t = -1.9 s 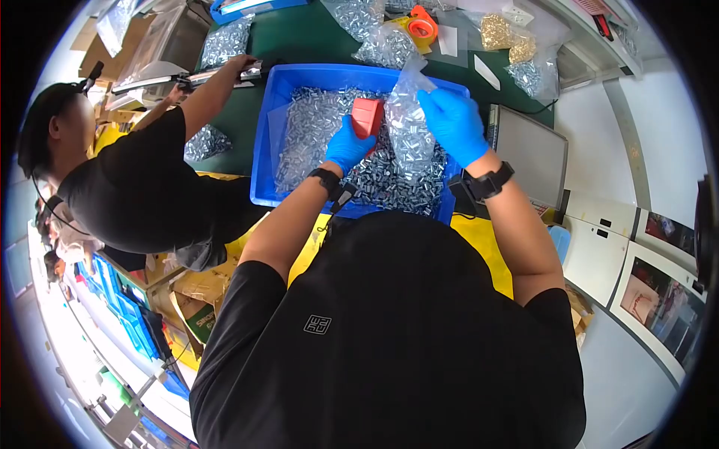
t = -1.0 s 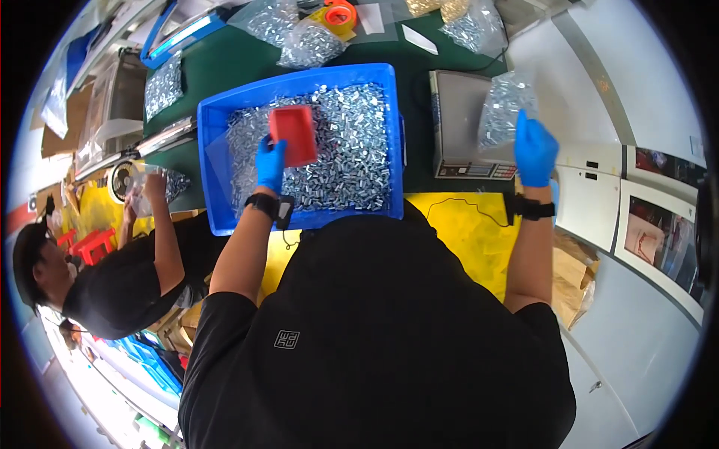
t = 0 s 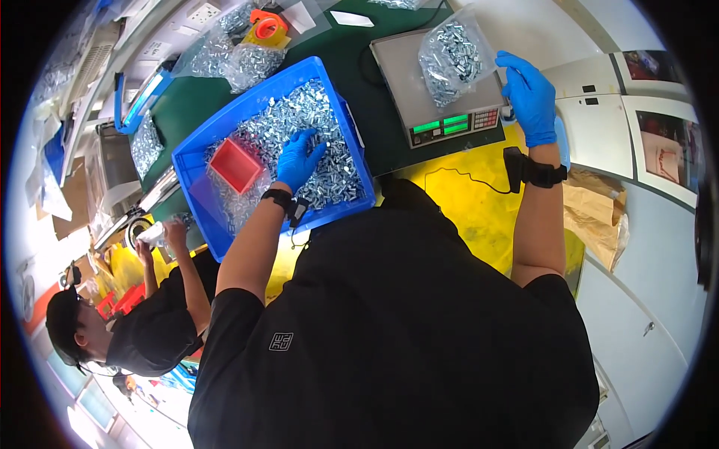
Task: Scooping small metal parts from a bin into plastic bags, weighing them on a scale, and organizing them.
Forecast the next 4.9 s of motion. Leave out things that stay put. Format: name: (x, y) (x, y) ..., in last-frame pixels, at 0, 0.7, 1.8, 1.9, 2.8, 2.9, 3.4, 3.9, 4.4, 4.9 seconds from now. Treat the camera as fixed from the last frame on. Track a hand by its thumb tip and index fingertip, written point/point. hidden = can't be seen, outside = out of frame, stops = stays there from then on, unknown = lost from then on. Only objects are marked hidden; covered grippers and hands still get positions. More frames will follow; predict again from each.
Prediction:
left hand: (323, 148)/(314, 131) (289, 154)/(293, 157) (381, 40)/(391, 44) (328, 84)/(333, 88) (313, 162)/(310, 168) (303, 147)/(304, 152) (465, 25)/(466, 34) (305, 120)/(301, 120) (333, 197)/(331, 179) (302, 142)/(306, 148)
right hand: (511, 71)/(500, 62) (532, 115)/(528, 104) (541, 155)/(538, 144) (541, 152)/(538, 141) (531, 135)/(528, 127) (532, 139)/(529, 130) (533, 142)/(531, 134) (533, 141)/(531, 132) (514, 122)/(511, 114) (528, 146)/(527, 136)

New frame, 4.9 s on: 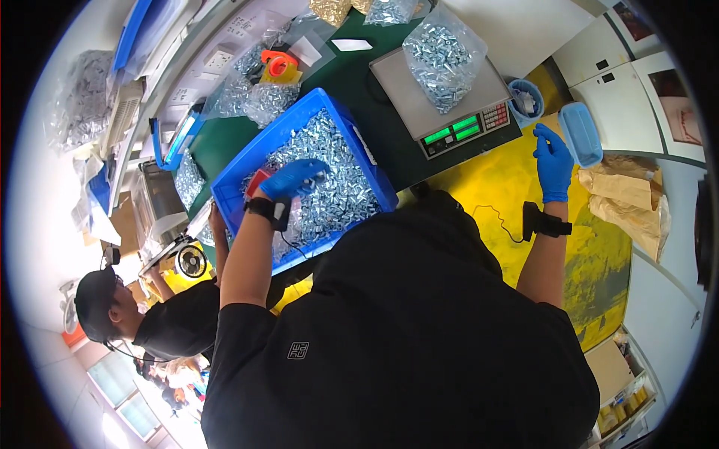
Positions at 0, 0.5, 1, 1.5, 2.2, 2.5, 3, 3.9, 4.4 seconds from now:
left hand: (322, 166)/(327, 171) (426, 22)/(435, 27) (413, 24)/(423, 17) (307, 166)/(313, 162) (385, 60)/(383, 56) (449, 50)/(459, 44) (446, 40)/(450, 37) (325, 174)/(329, 177) (320, 196)/(315, 188)
right hand: (541, 137)/(538, 127) (548, 144)/(545, 134) (551, 148)/(550, 138) (538, 125)/(535, 117) (536, 136)/(534, 129) (541, 150)/(539, 140) (538, 142)/(536, 132) (527, 113)/(524, 107) (432, 78)/(450, 62)

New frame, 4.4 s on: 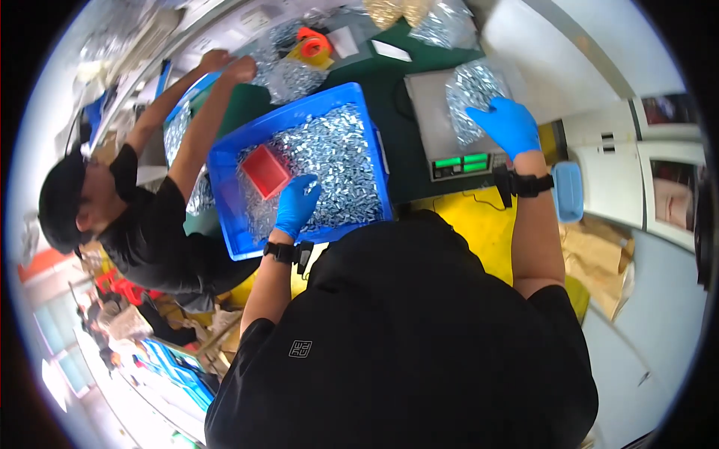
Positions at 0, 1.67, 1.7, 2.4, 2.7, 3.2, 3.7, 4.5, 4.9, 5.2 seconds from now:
red plastic scoop box: (266, 171) (266, 171) (266, 171) (266, 171) (266, 171) (266, 171) (266, 171) (266, 171) (278, 165) (279, 161)
clear plastic bag of metal parts: (476, 99) (241, 97) stops
clear plastic bag of metal parts: hidden hidden hidden hidden outside (285, 169) (297, 155) (310, 167) (348, 121) (368, 121)
left hand: (319, 187)/(315, 178) (303, 213)/(299, 219) (304, 213)/(299, 219) (308, 213)/(303, 218) (306, 214)/(302, 217) (275, 201)/(251, 173) (276, 178)/(284, 171) (287, 185)/(285, 184) (275, 182)/(270, 182) (275, 166)/(261, 164)
right hand: (469, 110)/(486, 100) (251, 101)/(263, 95) (252, 103)/(265, 98) unknown

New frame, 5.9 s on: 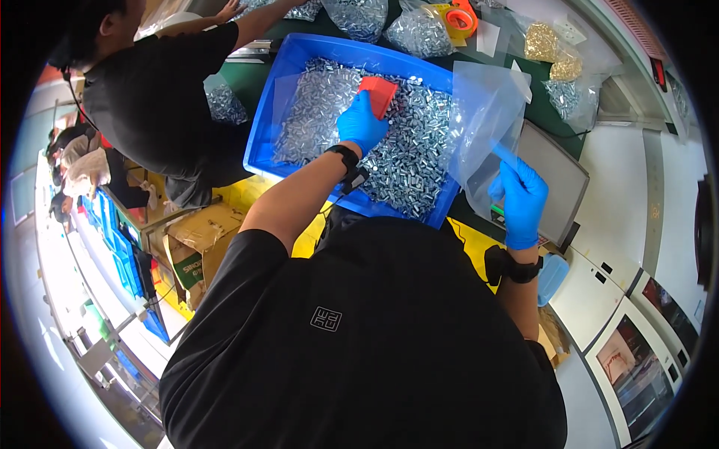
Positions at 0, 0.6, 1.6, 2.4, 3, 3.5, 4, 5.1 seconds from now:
red plastic scoop box: (376, 98) (409, 144) (352, 129) (345, 137) (406, 109) (395, 104) (301, 108) (404, 112)
clear plastic bag of metal parts: (485, 132) (466, 132) (409, 111) (406, 111) (411, 134) (415, 125) (402, 121) (469, 116)
left hand: (382, 119)/(366, 95) (395, 163)/(399, 133) (335, 125)/(358, 123) (346, 111)/(357, 113) (430, 117)/(422, 101) (381, 127)/(376, 89) (299, 111)/(291, 98) (395, 131)/(398, 101)
right hand: (503, 164)/(498, 146) (494, 164)/(487, 143) (419, 135)/(413, 125) (374, 135)/(364, 116) (431, 124)/(427, 110) (439, 138)/(447, 120) (396, 140)/(406, 139) (495, 91)/(502, 98)

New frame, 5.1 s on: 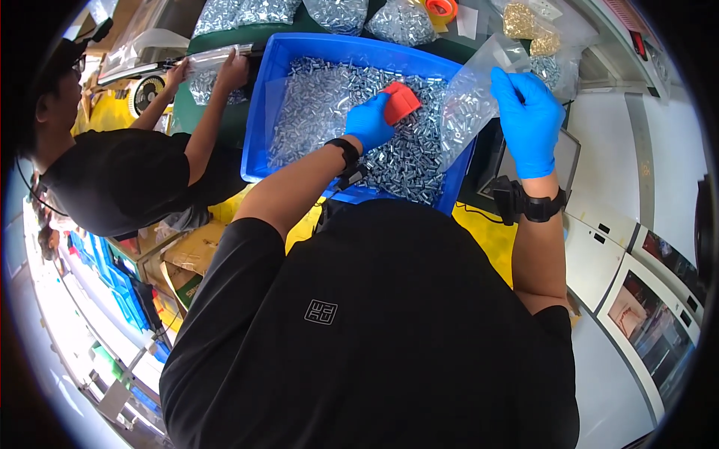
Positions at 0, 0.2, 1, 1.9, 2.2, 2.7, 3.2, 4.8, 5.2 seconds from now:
red plastic scoop box: (398, 103) (398, 120) (399, 155) (329, 113) (359, 114) (421, 82) (354, 93) (388, 154) (341, 116)
clear plastic bag of metal parts: (474, 101) (464, 94) (429, 87) (417, 99) (420, 106) (429, 109) (418, 107) (432, 95) (426, 107)
left hand: (389, 123)/(388, 94) (389, 140)/(388, 110) (389, 164)/(400, 156) (311, 127)/(313, 117) (330, 122)/(343, 111) (426, 109)/(411, 90) (354, 108)/(330, 77) (374, 155)/(386, 152) (317, 115)/(329, 113)
right hand: (497, 76)/(503, 81) (490, 65)/(496, 70) (455, 88)/(460, 89) (422, 140)/(428, 140) (414, 146)/(417, 147) (409, 147)/(412, 148) (414, 134)/(425, 139) (450, 105)/(461, 118) (432, 147)/(444, 153)

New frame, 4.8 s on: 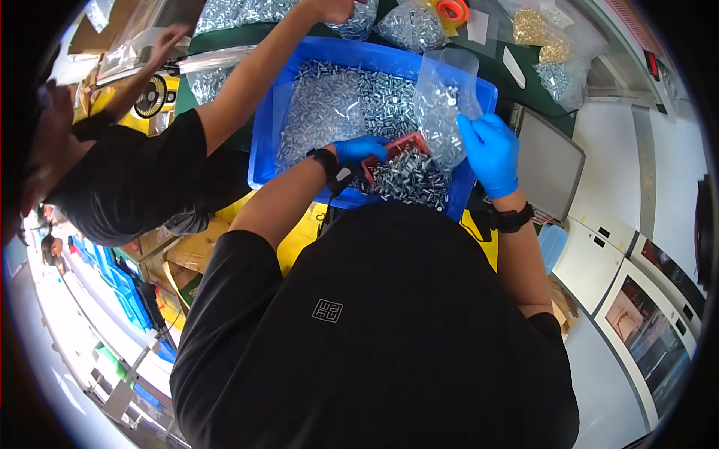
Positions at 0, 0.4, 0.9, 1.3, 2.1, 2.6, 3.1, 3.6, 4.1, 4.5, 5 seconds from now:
red plastic scoop box: (397, 159) (351, 122) (427, 100) (399, 96) (339, 139) (356, 139) (375, 141) (371, 144) (355, 140) (331, 113) (331, 113)
clear plastic bag of metal parts: (446, 108) (437, 117) (440, 124) (427, 122) (469, 141) (581, 170) (561, 177) (562, 183) (553, 178) stops
left hand: (383, 160)/(394, 156) (327, 122)/(339, 119) (422, 126)/(404, 103) (394, 124)/(378, 93) (329, 142)/(331, 132) (346, 142)/(348, 131) (363, 141)/(365, 131) (357, 144)/(361, 136) (343, 141)/(343, 131) (404, 160)/(413, 136) (414, 196)/(419, 178)
right hand: (464, 119)/(475, 132) (444, 158)/(455, 164) (429, 167)/(435, 167) (431, 165)/(430, 162) (523, 128)/(530, 152) (614, 162)/(612, 183) (549, 196)/(551, 206) (602, 212)/(602, 206) (573, 186)/(572, 176) (563, 204)/(572, 194) (553, 210)/(559, 204)

